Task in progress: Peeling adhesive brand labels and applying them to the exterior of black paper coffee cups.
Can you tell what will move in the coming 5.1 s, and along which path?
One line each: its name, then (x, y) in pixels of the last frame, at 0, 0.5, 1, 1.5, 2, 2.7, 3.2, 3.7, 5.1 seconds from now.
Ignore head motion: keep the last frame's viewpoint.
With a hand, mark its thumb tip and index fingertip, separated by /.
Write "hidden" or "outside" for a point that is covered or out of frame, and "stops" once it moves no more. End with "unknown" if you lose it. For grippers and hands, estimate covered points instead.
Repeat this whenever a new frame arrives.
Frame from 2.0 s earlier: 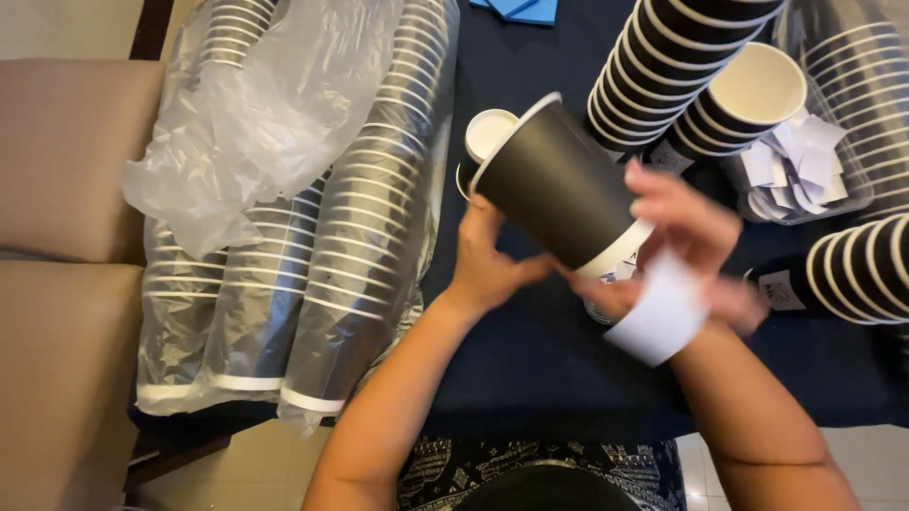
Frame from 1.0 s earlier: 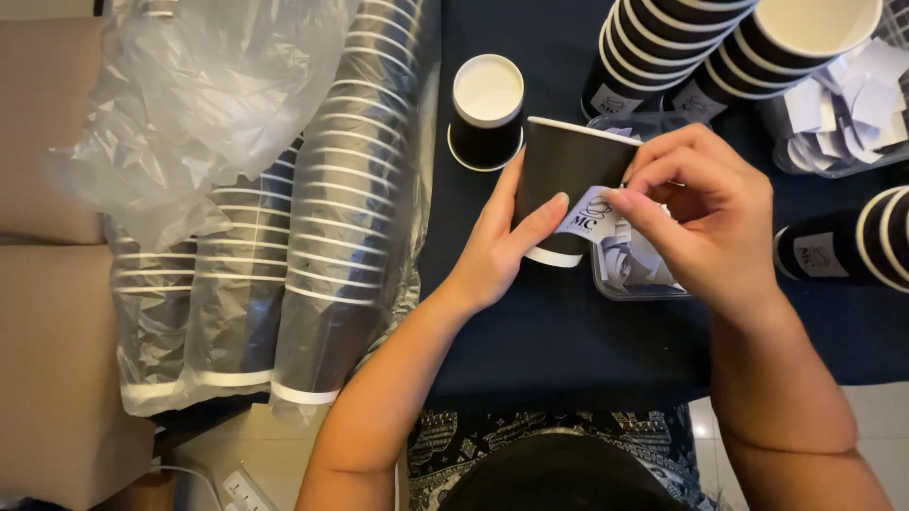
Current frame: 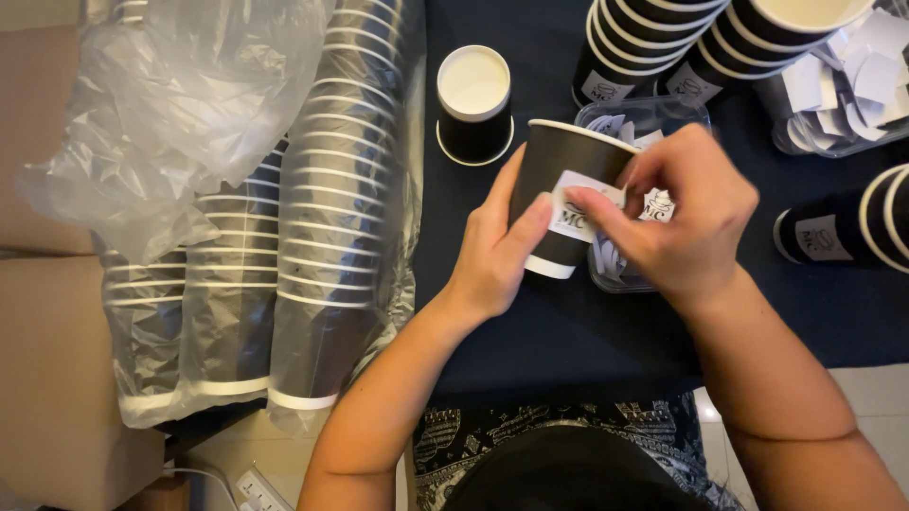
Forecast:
black paper cup: (568, 196) (560, 190) (570, 204) (616, 186) outside stops
white MC logo label: (582, 207) (559, 197) (574, 207) (592, 239) hidden hidden hidden hidden hidden
white MC logo label: hidden hidden hidden hidden hidden (625, 149) (561, 189) (550, 181) (552, 180)
left hand: (544, 201)/(537, 140) (502, 178)/(525, 136) (522, 188)/(541, 151) (522, 235)/(542, 126) (500, 186)/(504, 130) (508, 187)/(519, 147) (556, 192)/(549, 143) (566, 202)/(557, 165) (567, 211)/(554, 166)
right hand: (574, 185)/(648, 174) (540, 243)/(641, 197) (532, 237)/(638, 190) (592, 218)/(694, 102) outside (627, 165)/(640, 154) (581, 191)/(571, 200) (579, 215)/(577, 202) (590, 209)/(584, 204)

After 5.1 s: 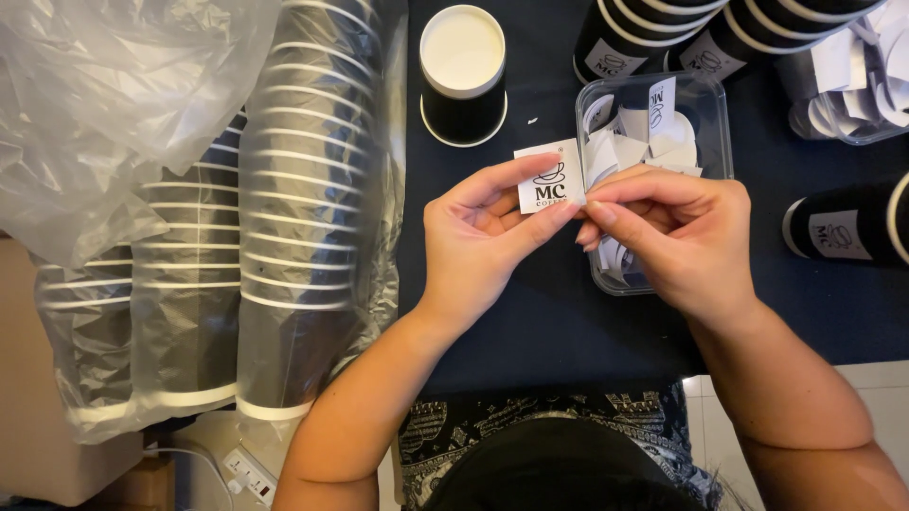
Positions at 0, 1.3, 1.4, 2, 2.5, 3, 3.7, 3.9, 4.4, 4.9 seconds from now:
black paper cup: (463, 77) (463, 77) (463, 77) (463, 77) (463, 77) (463, 77) (496, 143) (506, 141) (528, 173) (548, 190)
white MC logo label: (550, 177) (529, 146) (515, 140) (561, 157) (565, 158) outside (566, 153) (568, 172) (597, 207) (571, 220)
white label backing paper: hidden (674, 101) (903, 23) outside hidden hidden hidden hidden hidden hidden
left hand: (568, 217)/(553, 162) (470, 171)/(476, 173) (462, 165)/(462, 167) (537, 202)/(512, 178) (552, 203)/(524, 188) (370, 149)/(376, 134) (517, 180)/(489, 125) (508, 168)/(491, 120) (498, 170)/(522, 138) (522, 194)/(522, 132)
right hand: (592, 212)/(586, 205) (723, 133)/(718, 145) (902, 86)/(897, 99) (865, 38)/(893, 28) (594, 177)/(590, 153) (413, 135)/outside (489, 239)/(630, 166) (502, 229)/(622, 199) (626, 172)/(634, 186) (587, 189)/(606, 206)

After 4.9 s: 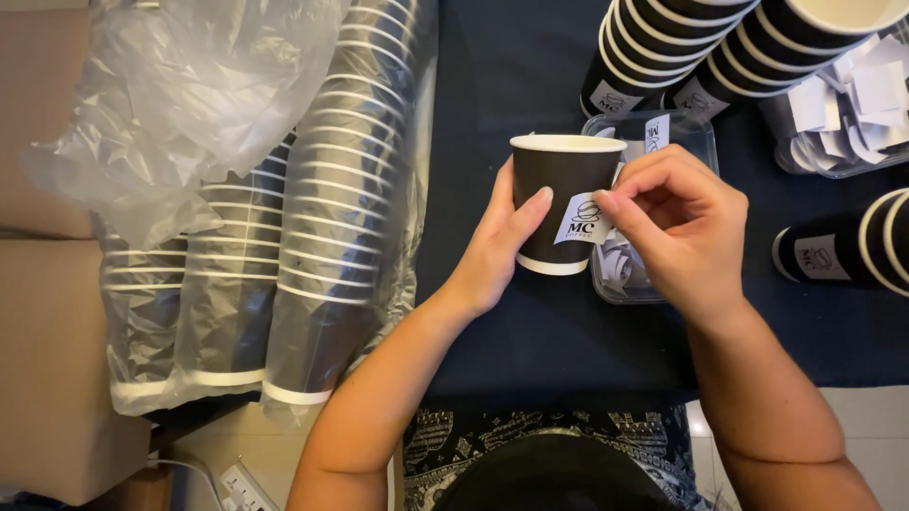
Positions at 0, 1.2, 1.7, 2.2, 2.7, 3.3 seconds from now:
black paper cup: (562, 202) (567, 213) (568, 214) (570, 208) (693, 102) outside
white MC logo label: (584, 219) (569, 218) (574, 253) (574, 258) hidden hidden
left hand: (542, 194)/(541, 147) (539, 193)/(563, 167) (544, 212)/(543, 145) (520, 228)/(549, 135) (510, 211)/(501, 130) (513, 199)/(494, 127)
right hand: (598, 192)/(615, 207) (561, 250)/(641, 213) (562, 229)/(653, 231) (556, 248)/(676, 107) unknown

